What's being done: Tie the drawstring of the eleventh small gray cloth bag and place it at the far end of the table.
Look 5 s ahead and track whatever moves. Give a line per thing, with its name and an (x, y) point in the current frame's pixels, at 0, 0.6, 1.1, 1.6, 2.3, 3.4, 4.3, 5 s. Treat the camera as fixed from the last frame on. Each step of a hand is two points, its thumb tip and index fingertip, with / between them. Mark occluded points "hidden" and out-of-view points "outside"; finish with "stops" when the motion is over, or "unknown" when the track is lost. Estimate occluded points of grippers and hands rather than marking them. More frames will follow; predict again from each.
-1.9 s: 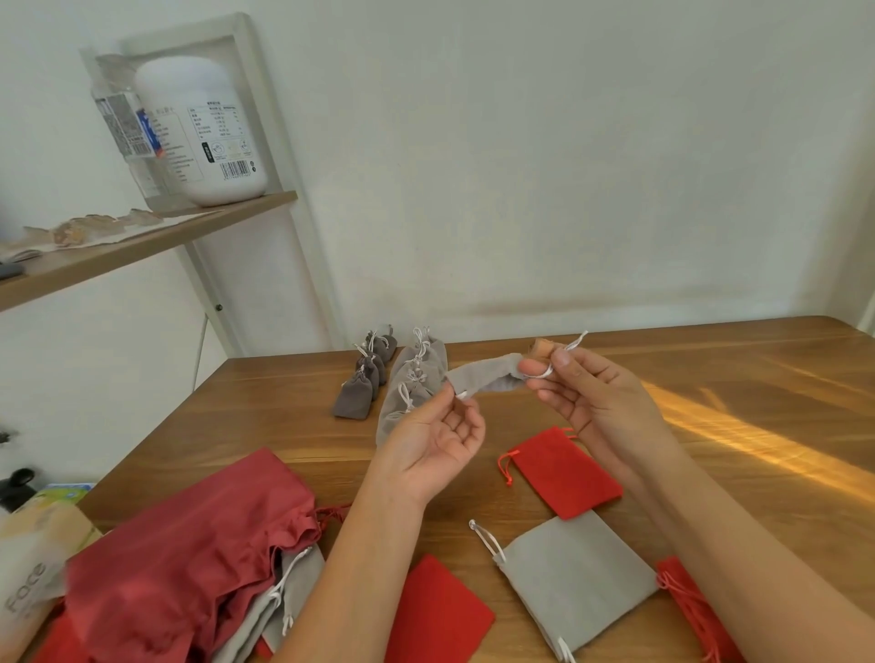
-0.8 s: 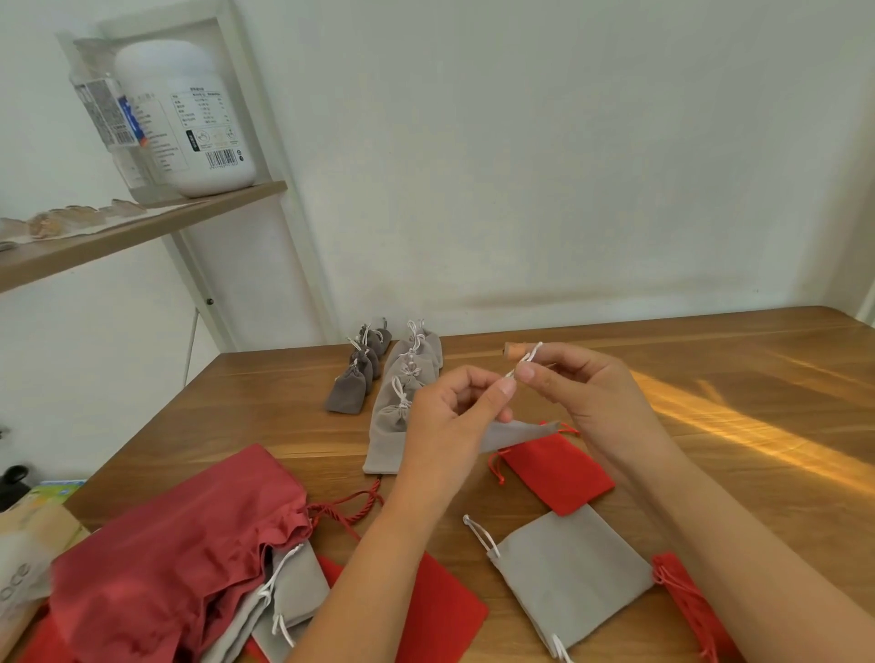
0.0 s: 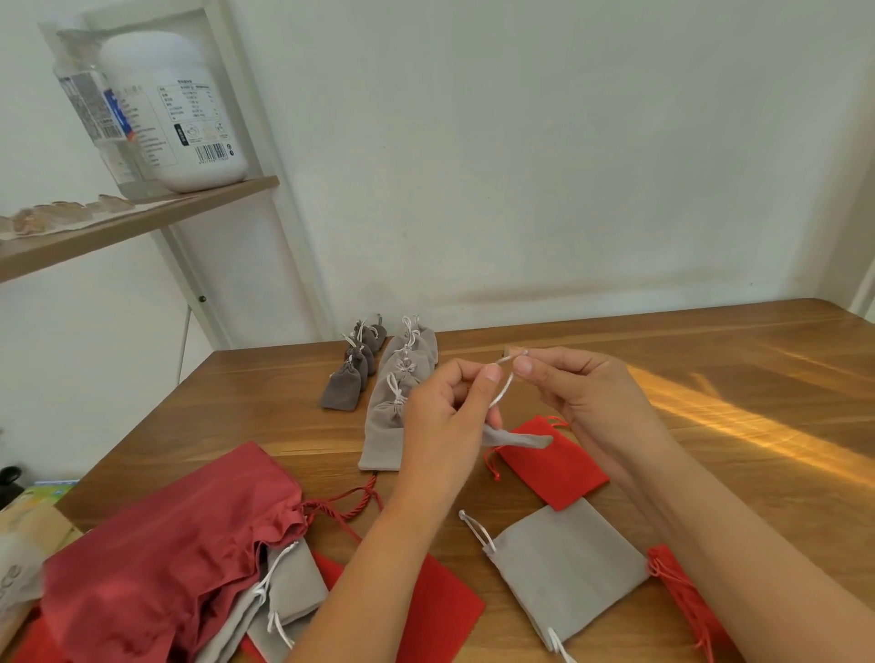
small gray drawstring pouch: (509, 437) (507, 459) (500, 443) (507, 450) (544, 421) (493, 402) (487, 509) (509, 513)
left hand: (493, 366)/(504, 382) (502, 371)/(506, 388) (502, 368)/(509, 384) (516, 383)/(523, 385) (505, 411)/(495, 444) (422, 367)/(430, 355) (506, 449)/(506, 464) (540, 454)/(540, 476)
right hand: (518, 365)/(505, 357) (514, 373)/(504, 362) (507, 370)/(487, 361) (520, 360)/(502, 362) (590, 314)/(574, 318) (575, 334)/(568, 339) (506, 416)/(502, 432) (506, 381)/(488, 389)

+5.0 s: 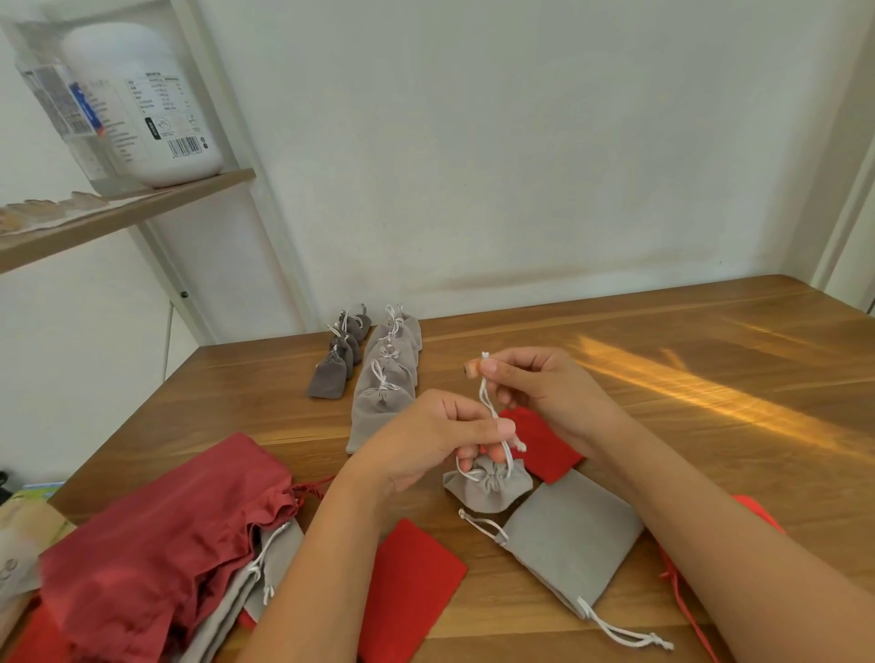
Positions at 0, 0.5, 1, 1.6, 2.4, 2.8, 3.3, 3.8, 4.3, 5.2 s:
small gray drawstring pouch: (488, 485) (465, 391) (471, 378) (472, 384) (482, 419) (513, 424) (479, 445) (478, 485) (514, 443) (470, 386)
left hand: (515, 428)/(516, 450) (459, 356)/(472, 372) (478, 404)/(484, 405) (449, 378)/(464, 372) (487, 371)/(492, 348) (468, 343)/(481, 385) (457, 365)/(474, 368) (494, 413)/(497, 453) (486, 375)/(502, 399) (451, 380)/(451, 371)
right hand: (482, 362)/(467, 370) (464, 414)/(464, 387) (480, 418)/(480, 403) (479, 415)/(487, 398) (486, 357)/(479, 364) (538, 334)/(540, 334) (511, 318)/(499, 334) (493, 341)/(478, 356) (487, 342)/(470, 347) (480, 364)/(475, 372)

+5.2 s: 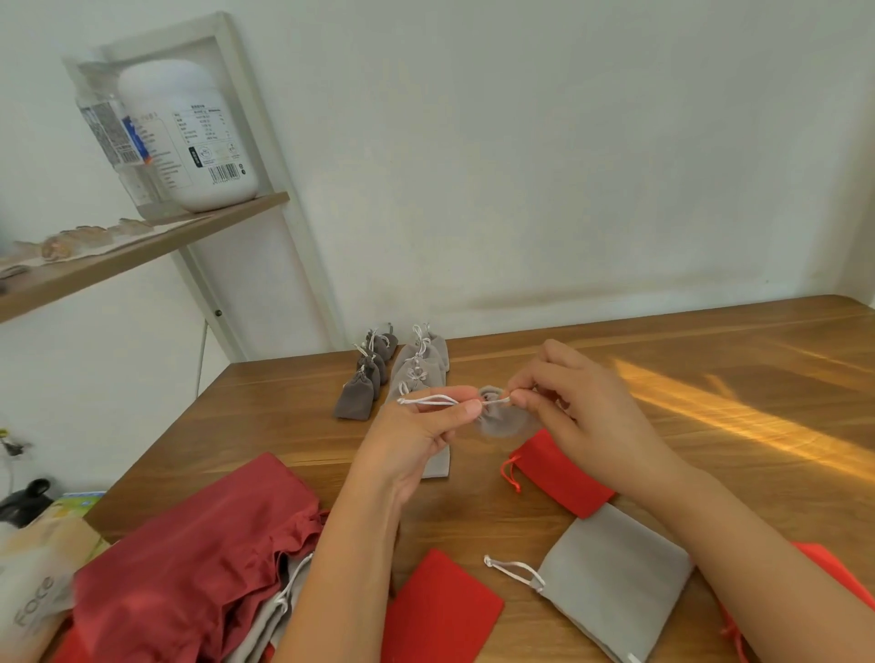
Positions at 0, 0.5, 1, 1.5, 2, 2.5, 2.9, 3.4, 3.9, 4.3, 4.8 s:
small gray drawstring pouch: (503, 414) (498, 396) (507, 433) (506, 449) (501, 452) (516, 427) (542, 438) (517, 427) (550, 428) (537, 447) (549, 447)
left hand: (483, 408)/(483, 399) (492, 419)/(484, 423) (489, 415)/(473, 420) (489, 400)/(502, 392) (495, 396)/(504, 388) (503, 393)/(507, 405) (522, 407)/(516, 425) (515, 394)/(514, 417) (535, 411)/(540, 434) (538, 408)/(538, 438) (543, 418)/(546, 441)
right hand: (514, 392)/(508, 400) (500, 410)/(484, 377) (502, 417)/(481, 406) (505, 384)/(503, 413) (506, 401)/(499, 393) (530, 383)/(530, 392) (536, 385)/(544, 394) (528, 386)/(535, 394) (535, 381)/(543, 375) (546, 375)/(527, 363) (539, 369)/(530, 368)

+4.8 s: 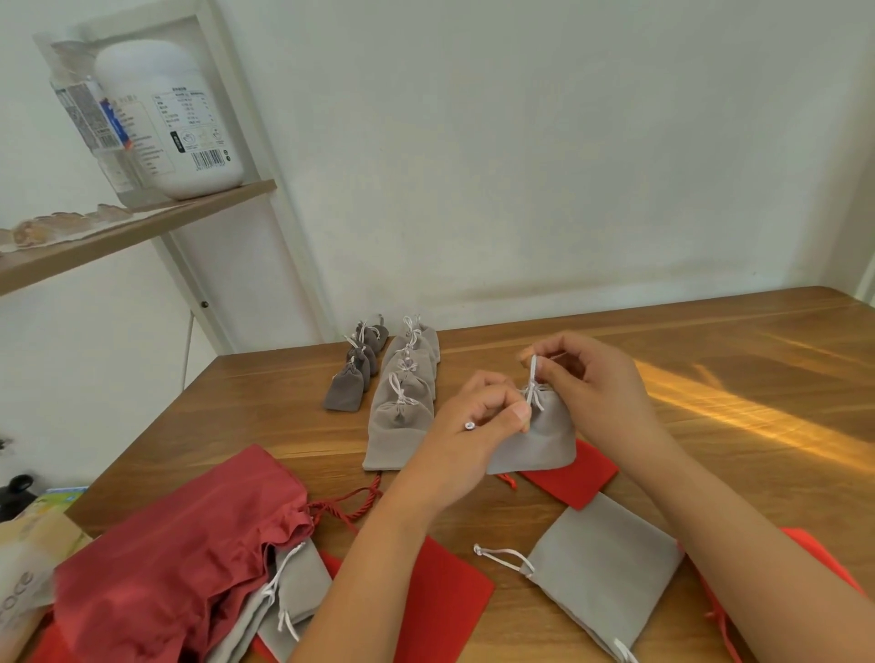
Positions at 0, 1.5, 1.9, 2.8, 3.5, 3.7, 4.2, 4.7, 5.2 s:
small gray drawstring pouch: (539, 436) (501, 453) (491, 468) (490, 430) (505, 422) (510, 416) (508, 433) (535, 432) (535, 441)
left hand: (533, 406)/(536, 430) (489, 383)/(496, 388) (487, 403)/(491, 422) (475, 385)/(488, 387) (476, 387)/(480, 385) (485, 392)/(485, 381) (490, 393)/(494, 381) (494, 388)/(498, 376) (490, 411)/(495, 411)
right hand: (530, 359)/(520, 357) (505, 371)/(501, 361) (494, 397)/(479, 396) (492, 402)/(484, 403) (484, 403)/(480, 403) (501, 366)/(503, 394) (489, 404)/(476, 394) (495, 400)/(502, 403) (492, 410)/(498, 419)

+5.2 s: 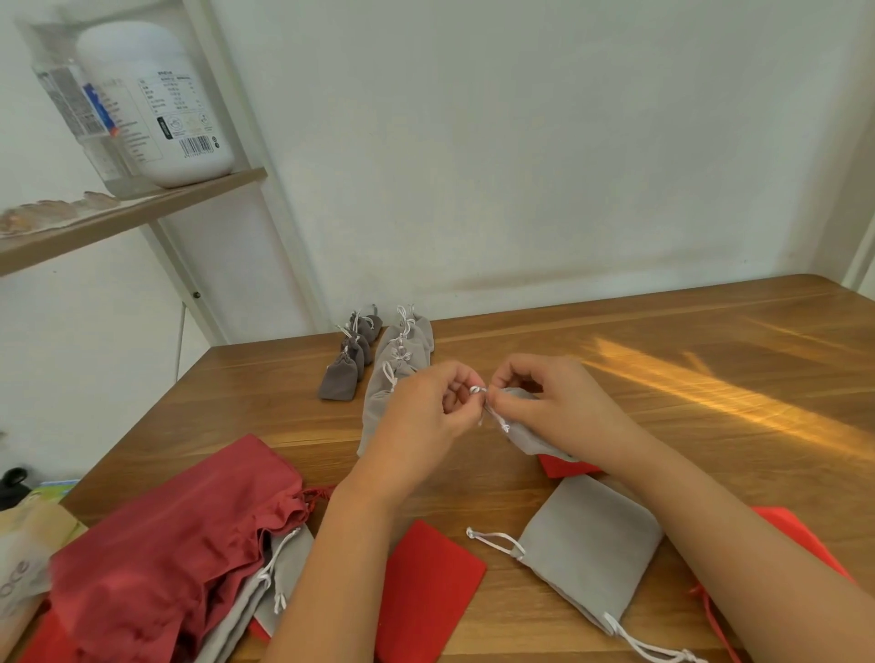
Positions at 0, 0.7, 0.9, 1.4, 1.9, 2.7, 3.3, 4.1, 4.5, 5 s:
small gray drawstring pouch: (526, 427) (521, 446) (503, 428) (503, 445) (509, 439) (521, 422) (506, 425) (529, 418) (505, 383) (462, 401)
left hand: (482, 397)/(487, 397) (481, 397)/(489, 393) (483, 378)/(488, 372) (485, 385)/(493, 374) (483, 372)/(493, 357) (509, 387)/(517, 384) (505, 388)/(510, 391) (483, 363)/(483, 363) (506, 383)/(486, 346) (483, 361)/(461, 360)
right hand: (484, 396)/(491, 405) (489, 392)/(499, 377) (492, 378)/(505, 366) (498, 395)/(524, 370) (504, 377)/(524, 357) (528, 383)/(542, 362) (520, 371)/(527, 363) (531, 357)/(495, 358) (510, 377)/(502, 354) (521, 365)/(508, 355)

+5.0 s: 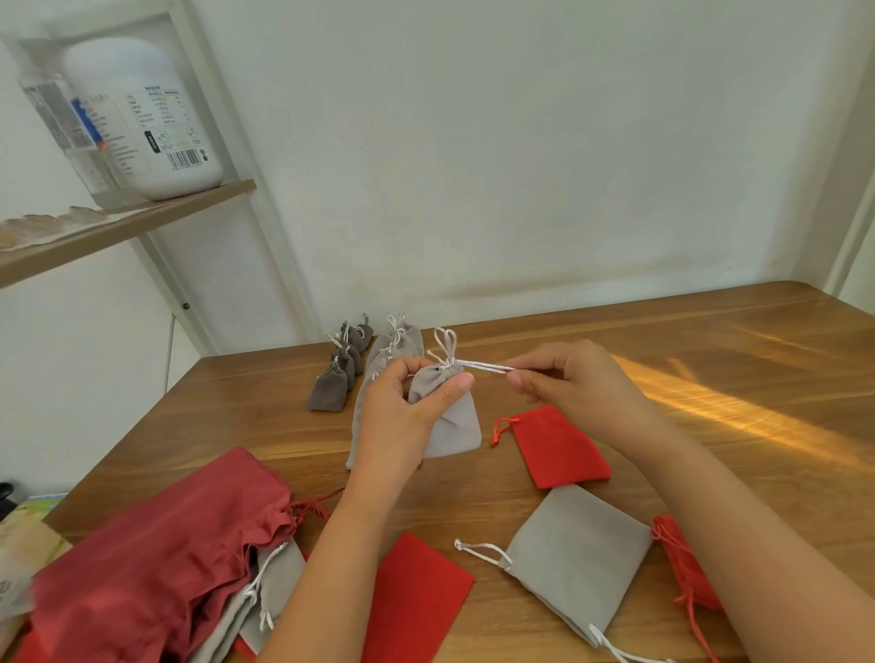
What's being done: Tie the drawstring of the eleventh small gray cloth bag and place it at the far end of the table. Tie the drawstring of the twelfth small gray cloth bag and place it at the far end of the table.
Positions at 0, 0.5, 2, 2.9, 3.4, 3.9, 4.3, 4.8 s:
small gray drawstring pouch: (447, 413) (334, 437) (367, 481) stops
small gray drawstring pouch: (578, 562) (578, 562) (578, 562) (487, 521) (524, 537) (501, 513) (518, 585) (530, 574)
left hand: (469, 372)/(448, 371) (354, 375)/(323, 412) (276, 510)/(253, 496) (427, 471)/(424, 587) (428, 526)/(499, 520) (359, 520)/(385, 575) (468, 528)/(532, 575) outside
right hand: (507, 375)/(495, 366) (481, 414)/(473, 410) (554, 568)/(501, 517) (525, 500)/(516, 510) (621, 499)/(576, 504) (634, 502)/(638, 547) (629, 610)/(565, 584) (545, 621)/(493, 617)

